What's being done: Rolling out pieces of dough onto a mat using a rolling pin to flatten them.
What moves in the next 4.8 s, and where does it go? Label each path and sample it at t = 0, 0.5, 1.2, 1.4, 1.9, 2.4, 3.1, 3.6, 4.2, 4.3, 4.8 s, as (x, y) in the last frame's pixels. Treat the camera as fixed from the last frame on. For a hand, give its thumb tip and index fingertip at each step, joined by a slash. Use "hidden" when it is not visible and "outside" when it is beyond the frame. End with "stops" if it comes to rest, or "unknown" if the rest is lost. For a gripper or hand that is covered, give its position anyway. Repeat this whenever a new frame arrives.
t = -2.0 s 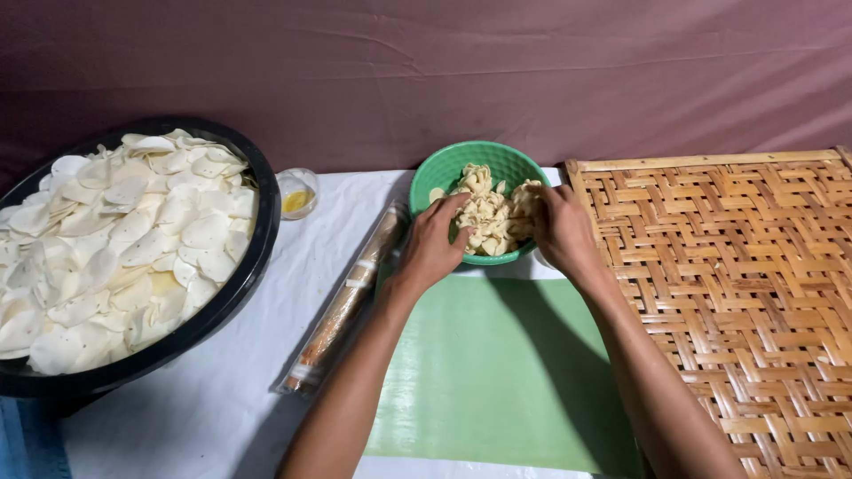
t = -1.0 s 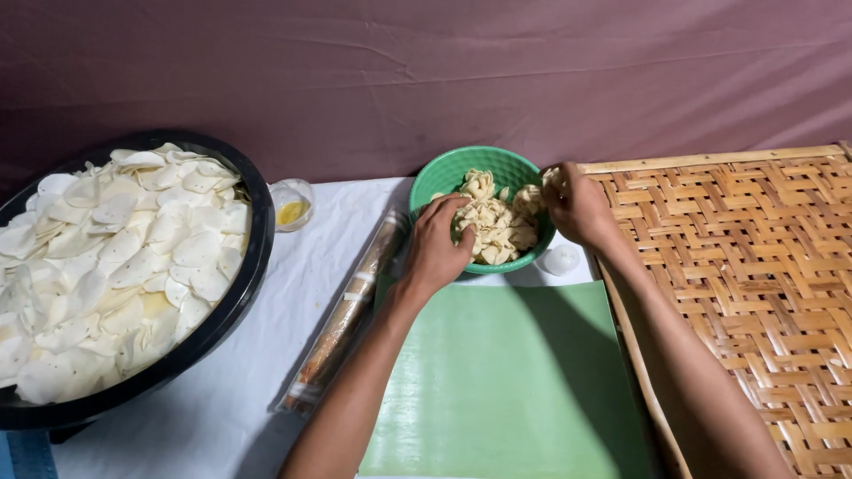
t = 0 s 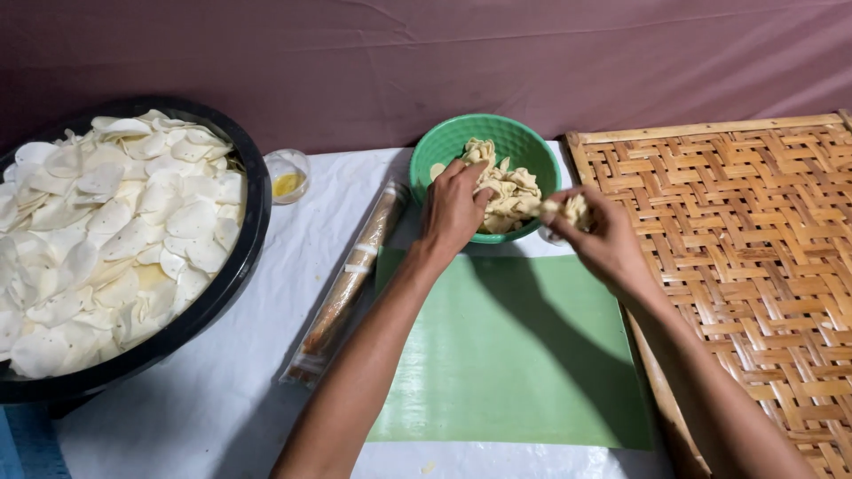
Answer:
plastic-wrapped wooden rolling pin: (349, 282) (343, 263) (335, 233) (455, 264) (456, 295) (442, 297) (455, 311) (453, 308) (458, 317) (460, 313) (459, 343)
green rectangular mat: (501, 346) (501, 346) (501, 346) (501, 346) (481, 359) stops
large piece of pale dough: (564, 210) (474, 305) (469, 303) (474, 304) (453, 309) stops
left hand: (487, 194)/(486, 167) (427, 214)/(415, 183) (322, 328)/(291, 304) (415, 337)/(377, 310) (436, 326)/(416, 281) (438, 285)/(413, 270) (438, 319)/(419, 278) (424, 283)/(408, 237) (428, 302)/(410, 271) (424, 285)/(400, 244) (427, 348)/(413, 302)
right hand: (541, 220)/(548, 200) (492, 334)/(478, 280) (497, 347)/(472, 308) (510, 346)/(483, 311) (590, 325)/(602, 289) (486, 266)/(503, 283) (485, 314)/(491, 271) (494, 288)/(510, 261) (502, 292)/(512, 297) (498, 276)/(521, 283) (493, 343)/(512, 290)

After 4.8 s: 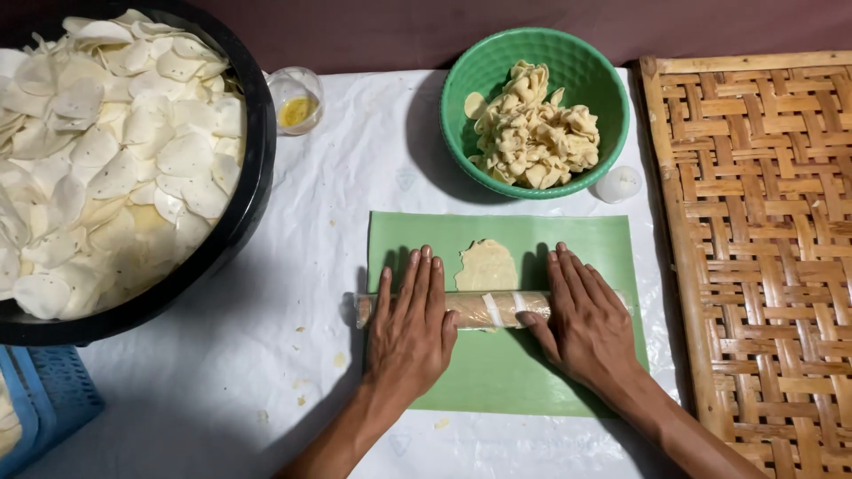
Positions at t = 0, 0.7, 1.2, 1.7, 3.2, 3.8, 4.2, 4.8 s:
plastic-wrapped wooden rolling pin: (490, 310) (492, 262) (483, 287) (488, 317) (498, 365) (492, 312) (466, 272) (490, 245)
green rectangular mat: (506, 311) (506, 284) (505, 285) (505, 285) (505, 285) (508, 283) (486, 308) (481, 315)
left hand: (453, 309)/(441, 259) (463, 210)/(430, 166) (456, 260)/(436, 213) (472, 323)/(445, 272) (466, 397)/(438, 342) (461, 335)/(456, 291) (434, 296)/(427, 257) (463, 205)/(428, 179)
right hand: (525, 307)/(553, 251) (542, 212)/(572, 200) (545, 258)/(568, 214) (549, 305)/(572, 260) (529, 396)/(556, 334) (604, 244)/(613, 224) (626, 299)/(622, 273) (533, 219)/(546, 205)

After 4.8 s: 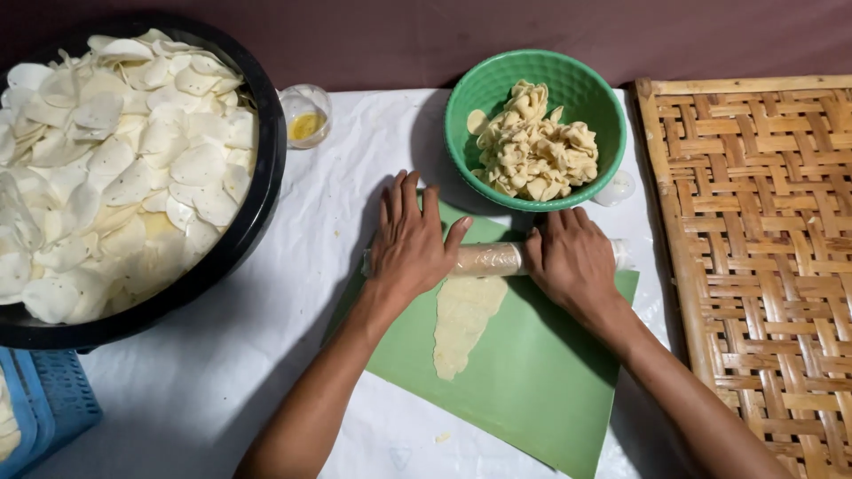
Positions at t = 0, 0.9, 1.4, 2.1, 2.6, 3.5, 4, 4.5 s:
plastic-wrapped wooden rolling pin: (494, 259) (508, 303) (507, 303) (512, 335) (508, 349) (504, 282) (506, 246) (508, 244)
green rectangular mat: (489, 322) (489, 322) (489, 322) (489, 322) (486, 328) (506, 331) stops
left hand: (468, 219)/(434, 194) (473, 306)/(447, 261) (459, 273)/(428, 226) (475, 345)/(442, 297) (442, 360)/(427, 315) (441, 294)/(449, 259) (469, 220)/(445, 194) (473, 219)/(446, 192)
right hand: (536, 234)/(549, 221) (545, 312)/(549, 264) (534, 332)/(544, 277) (530, 349)/(540, 288) (623, 280)/(633, 254) (543, 293)/(542, 264) (532, 240)/(557, 223) (535, 240)/(558, 217)

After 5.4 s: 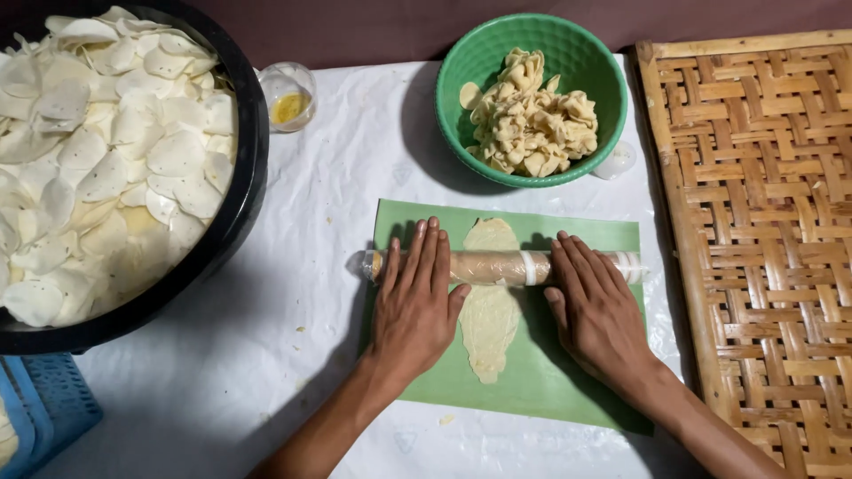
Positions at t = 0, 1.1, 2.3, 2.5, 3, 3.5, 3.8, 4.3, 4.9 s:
plastic-wrapped wooden rolling pin: (501, 267) (491, 258) (500, 255) (502, 254) (497, 248) (502, 222) (520, 224) (522, 227) (530, 264)
small piece of pale dough: hidden hidden (604, 134) (621, 147) (638, 301) (584, 249) (582, 263) (567, 259) (567, 259)
left hand: (466, 281)/(443, 233) (467, 211)/(434, 174) (461, 210)/(440, 187) (461, 206)/(444, 185) (488, 268)/(479, 234) (496, 245)/(484, 213) (508, 244)/(510, 211) (506, 245)/(532, 209) (521, 307)/(515, 248)
right hand: (545, 288)/(554, 240) (579, 192)/(592, 173) (570, 151)/(573, 134) (592, 156)/(569, 131) (575, 292)/(572, 279) (551, 251)/(540, 242) (540, 269)/(532, 253) (603, 230)/(609, 218) (587, 276)/(605, 228)

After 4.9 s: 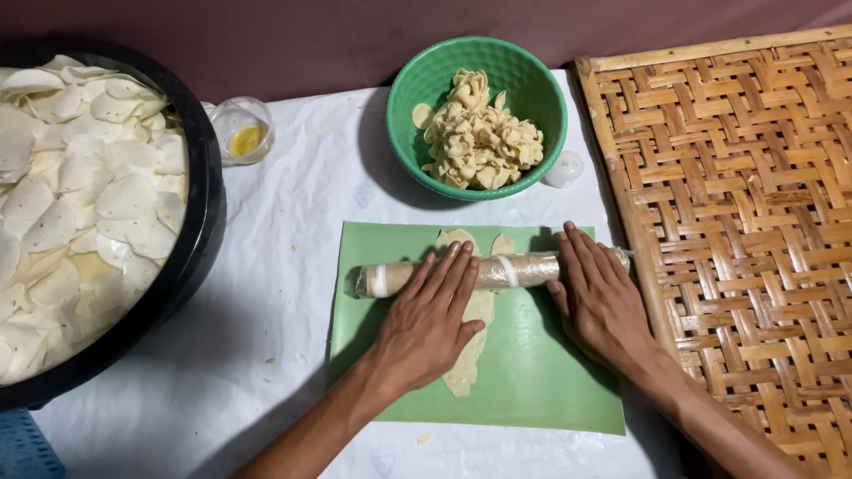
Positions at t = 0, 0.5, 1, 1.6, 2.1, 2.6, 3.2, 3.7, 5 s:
plastic-wrapped wooden rolling pin: (491, 273) (493, 282) (486, 248) (485, 235) (491, 260) (498, 301) (502, 330) (485, 264) (460, 233)
left hand: (485, 317)/(474, 259) (488, 349)/(469, 277) (449, 254)/(448, 225) (445, 232)/(441, 218) (437, 247)/(424, 207) (452, 338)/(438, 284) (455, 348)/(450, 308) (452, 272)/(426, 252) (420, 259)/(413, 228)
right hand: (549, 281)/(561, 232) (555, 311)/(567, 256) (555, 234)/(562, 226) (538, 192)/(555, 213) (546, 236)/(552, 221) (537, 302)/(564, 247) (526, 354)/(551, 305) (523, 226)/(549, 234) (566, 194)/(586, 158)

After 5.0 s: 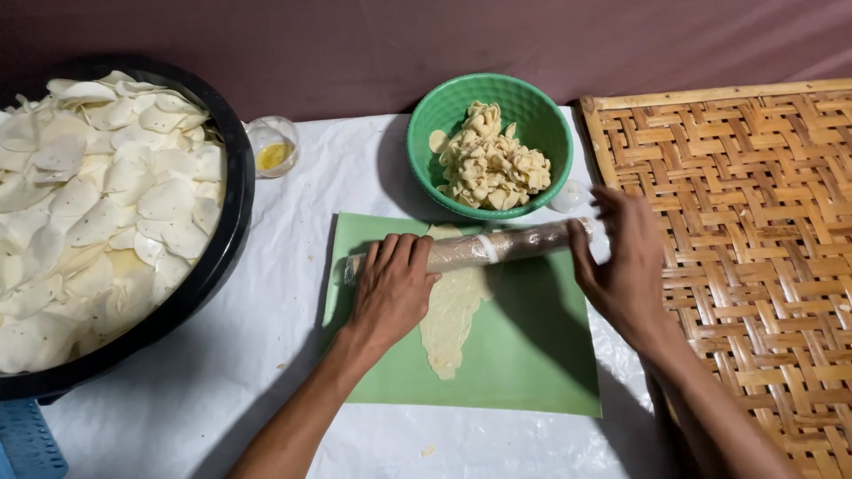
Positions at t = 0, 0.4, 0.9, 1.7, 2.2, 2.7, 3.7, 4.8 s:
plastic-wrapped wooden rolling pin: (473, 250) (475, 246) (479, 240) (509, 258) (504, 260) (510, 282) (509, 320) (512, 334)
small lump of pale dough: hidden (531, 158) (538, 214) (494, 288) (496, 344) stops
left hand: (433, 273)/(428, 243) (437, 271)/(435, 239) (440, 265)/(435, 236) (469, 273)/(463, 248) (469, 247)/(452, 223) (464, 250)/(439, 219) (469, 337)/(447, 285) (460, 327)/(436, 282)
right hand: (574, 216)/(594, 184) (539, 164)/(530, 150) (554, 219)/(549, 204) (510, 316)/(504, 304) (532, 233)/(551, 235) (537, 276)/(546, 242) (531, 328)/(556, 275) (534, 325)/(558, 273)

